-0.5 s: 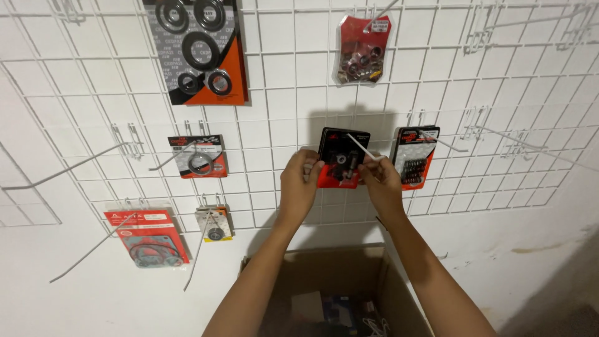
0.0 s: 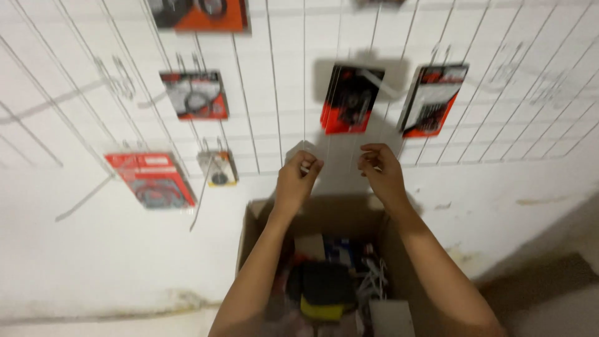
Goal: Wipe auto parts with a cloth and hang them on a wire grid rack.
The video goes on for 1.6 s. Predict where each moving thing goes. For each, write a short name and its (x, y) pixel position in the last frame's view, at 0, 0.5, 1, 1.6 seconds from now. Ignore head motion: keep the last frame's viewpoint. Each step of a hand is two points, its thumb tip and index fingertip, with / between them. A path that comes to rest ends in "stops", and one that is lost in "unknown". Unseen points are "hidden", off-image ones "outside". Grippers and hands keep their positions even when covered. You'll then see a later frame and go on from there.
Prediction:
dark gray and yellow cloth: (321, 289) (315, 304) (325, 299) (361, 267)
left hand: (321, 163)/(317, 164) (311, 253)/(306, 248) (301, 274)/(291, 267) (311, 281)/(307, 275)
right hand: (359, 161)/(362, 150) (328, 318)/(315, 284) (345, 307)/(336, 303) (360, 238)/(364, 237)

